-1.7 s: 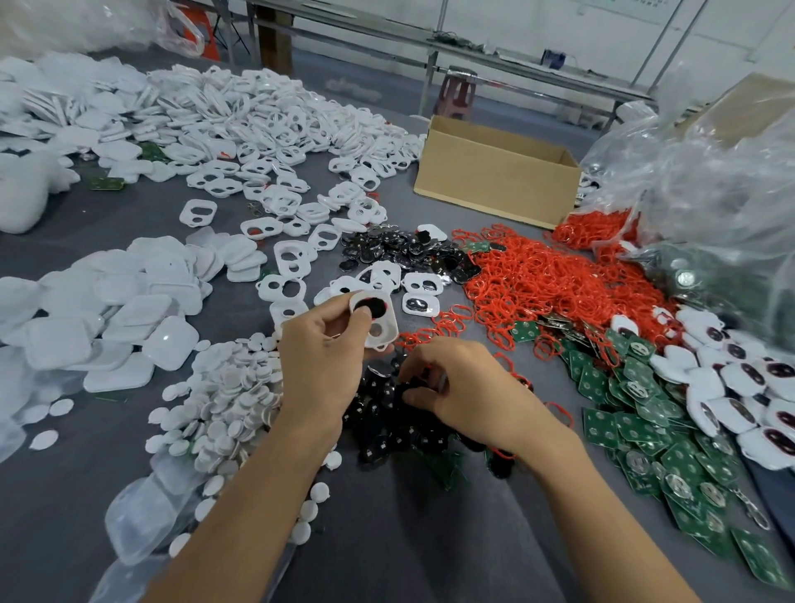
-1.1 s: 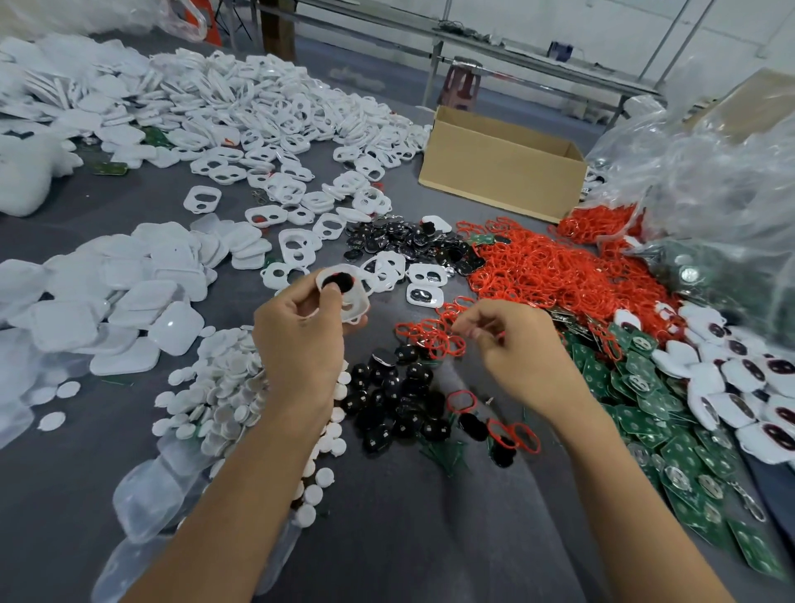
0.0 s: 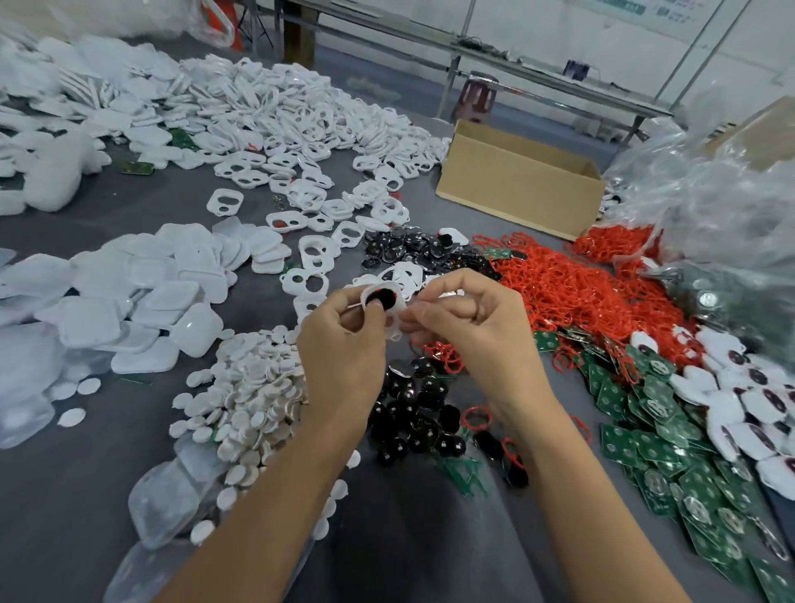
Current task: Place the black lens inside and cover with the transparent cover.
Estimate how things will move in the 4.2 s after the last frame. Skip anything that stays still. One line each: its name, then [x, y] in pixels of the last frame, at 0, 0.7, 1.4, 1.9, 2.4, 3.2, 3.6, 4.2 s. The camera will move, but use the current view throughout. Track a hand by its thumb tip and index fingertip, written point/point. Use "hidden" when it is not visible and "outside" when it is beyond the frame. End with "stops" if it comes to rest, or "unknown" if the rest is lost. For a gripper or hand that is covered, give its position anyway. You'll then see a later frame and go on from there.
white plastic housing: [384, 306] [385, 307] [402, 310] [407, 309] [399, 313] [414, 338] [450, 315] [434, 304]
small white round button: [405, 316] [406, 307] hidden hidden hidden hidden [457, 325] [440, 314]
left hand: [375, 297]/[389, 290] [386, 296]/[384, 289] [401, 303]/[396, 297] [406, 306]/[402, 299] [406, 305]/[395, 304] [415, 330]/[410, 327] [435, 317]/[446, 295] [417, 305]/[438, 287]
right hand: [417, 307]/[419, 302] [423, 310]/[421, 301] [419, 307]/[420, 300] [422, 312]/[428, 316] [417, 318]/[421, 326] [417, 342]/[418, 336] [448, 331]/[442, 317] [434, 314]/[433, 308]

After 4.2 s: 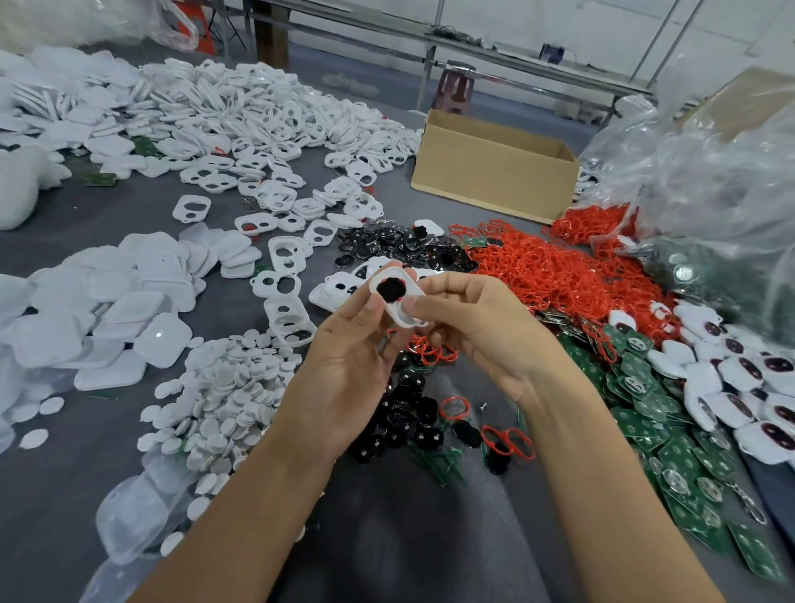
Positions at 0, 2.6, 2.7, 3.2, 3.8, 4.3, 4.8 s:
white plastic housing: [400, 297] hidden hidden [391, 300] [401, 322] [406, 324] [407, 320]
transparent cover: hidden [245, 296] [361, 291] [420, 246] [403, 309] stops
left hand: [381, 299]/[402, 280] [350, 292]/[365, 277] [349, 290]/[367, 281] [371, 294]/[396, 281] [380, 297]/[412, 291] [382, 298]/[415, 291] [386, 302]/[414, 295]
right hand: [401, 308]/[401, 302] [253, 288]/[250, 278] [367, 274]/[366, 266] [449, 282]/[430, 241] [409, 292]/[403, 277] [417, 279]/[411, 279] [415, 281]/[408, 282]

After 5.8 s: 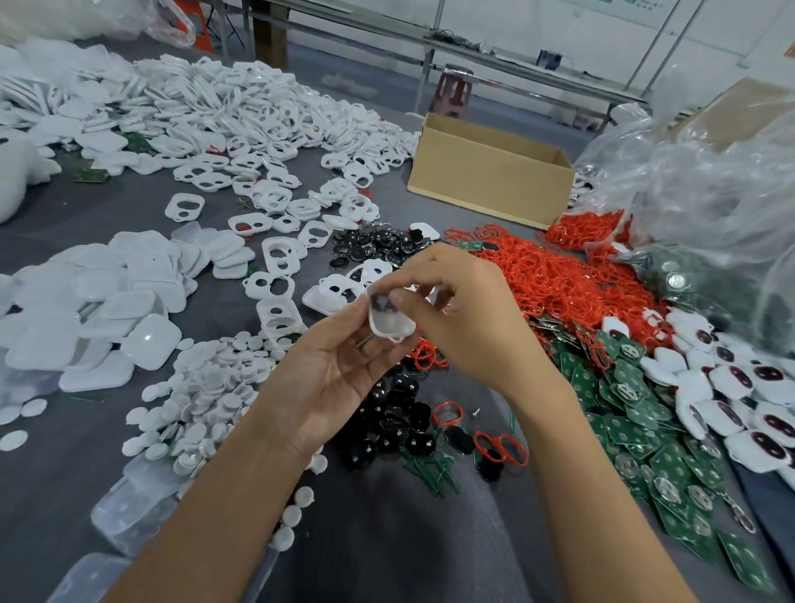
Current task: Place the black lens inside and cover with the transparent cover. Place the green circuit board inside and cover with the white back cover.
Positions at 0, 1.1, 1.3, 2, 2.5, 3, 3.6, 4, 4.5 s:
white plastic housing: [391, 318] [375, 300] [378, 302] [386, 305] [390, 309] [385, 310] [384, 320] stops
transparent cover: [390, 315] [374, 298] [377, 300] [385, 302] [390, 308] hidden hidden hidden hidden
green circuit board: hidden [515, 331] [501, 310] [428, 283] [393, 283] [385, 307] [387, 316] stops
left hand: [370, 297]/[401, 292] [353, 295]/[374, 281] [356, 296]/[378, 282] [365, 299]/[389, 282] [366, 298]/[394, 284] [366, 299]/[396, 291] [373, 305]/[402, 300] stops
right hand: [397, 294]/[372, 288] [511, 338]/[519, 327] [502, 308]/[506, 303] [440, 289]/[431, 265] [415, 293]/[415, 282] [413, 302]/[392, 295] [393, 327]/[393, 312] stops

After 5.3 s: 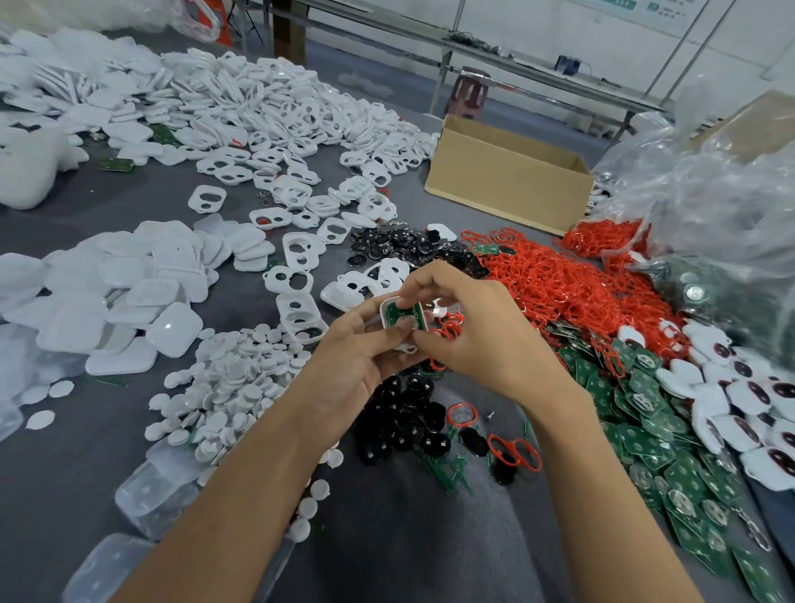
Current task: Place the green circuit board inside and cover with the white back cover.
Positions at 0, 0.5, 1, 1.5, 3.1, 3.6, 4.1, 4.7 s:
white plastic housing: [400, 323] [400, 322] [401, 320] [402, 321] [381, 330] [369, 324] [370, 327] [384, 334]
green circuit board: [404, 317] [401, 319] [402, 315] [403, 319] [380, 325] [367, 315] [369, 317] [383, 321]
white back cover: hidden hidden hidden hidden [329, 258] [387, 316] [393, 318] [424, 323]
left hand: [412, 323]/[420, 303] [386, 308]/[411, 296] [388, 304]/[417, 298] [392, 307]/[417, 300] [383, 330]/[392, 311] [377, 325]/[384, 305] [379, 332]/[389, 305] [392, 335]/[397, 313]
right hand: [416, 330]/[402, 295] [407, 326]/[410, 293] [408, 324]/[424, 295] [405, 330]/[413, 293] [343, 245]/[332, 231] [392, 325]/[393, 311] [388, 336]/[392, 284] [399, 323]/[428, 312]

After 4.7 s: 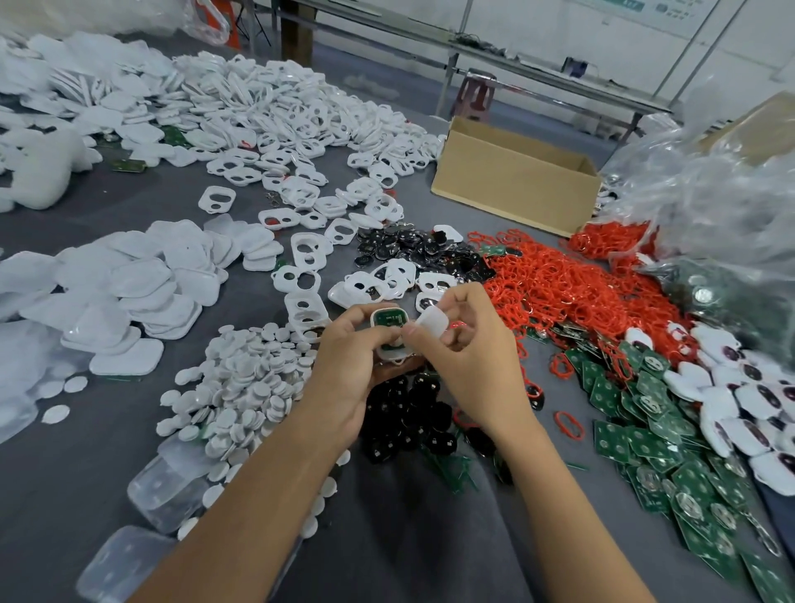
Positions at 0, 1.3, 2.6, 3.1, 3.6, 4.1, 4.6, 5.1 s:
white plastic housing: [391, 333] [395, 346] [424, 355] [431, 355] [427, 349] [426, 355] [423, 353] [424, 336]
white back cover: [431, 323] [404, 328] [427, 340] [434, 341] [430, 341] [429, 349] [425, 348] [425, 329]
left hand: [400, 334]/[405, 313] [388, 311]/[415, 316] [423, 329]/[445, 330] [433, 337]/[451, 343] [454, 348]/[457, 350] [457, 368]/[455, 360] [449, 370]/[445, 349] [444, 341]/[439, 346]
right hand: [407, 322]/[436, 312] [414, 323]/[418, 324] [423, 340]/[430, 340] [433, 344]/[442, 346] [438, 323]/[436, 342] [428, 335]/[446, 351] [431, 337]/[438, 347] [439, 320]/[438, 330]

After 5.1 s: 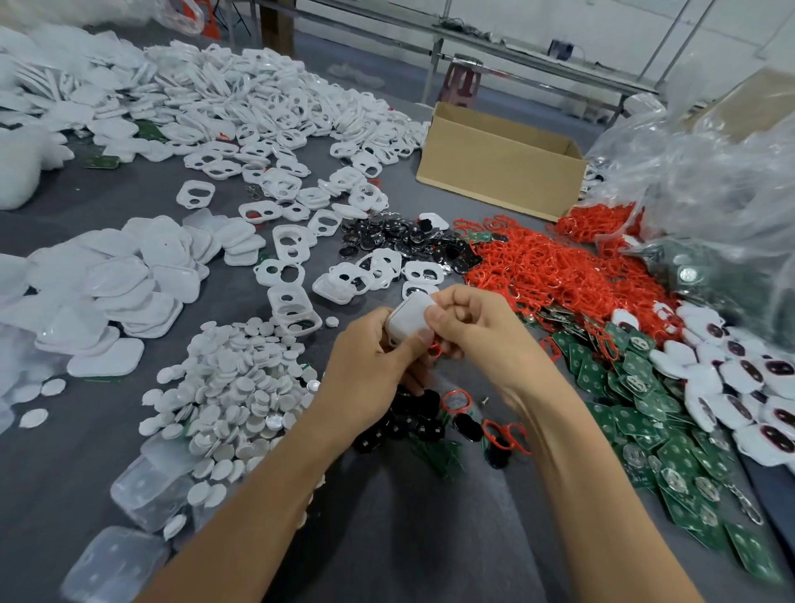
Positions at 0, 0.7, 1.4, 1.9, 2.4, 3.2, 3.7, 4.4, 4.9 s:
white plastic housing: [409, 324] [412, 327] [421, 336] [399, 304] [428, 307] [414, 311] [415, 309] [385, 307] [417, 324]
white back cover: [410, 317] [413, 322] [419, 331] [402, 302] hidden hidden hidden [385, 304] [417, 322]
left hand: [429, 329]/[424, 334] [430, 339]/[424, 351] [426, 324]/[423, 356] [390, 288]/[398, 343] [411, 303]/[421, 290] [415, 319]/[418, 288] [406, 314]/[410, 296] [381, 289]/[396, 281] [415, 308]/[428, 280]
right hand: [424, 308]/[423, 318] [427, 307]/[420, 325] [425, 307]/[413, 306] [415, 318]/[400, 279] [424, 295]/[416, 294] [412, 325]/[402, 308] [421, 314]/[410, 309] [399, 305]/[400, 282] [422, 293]/[431, 314]

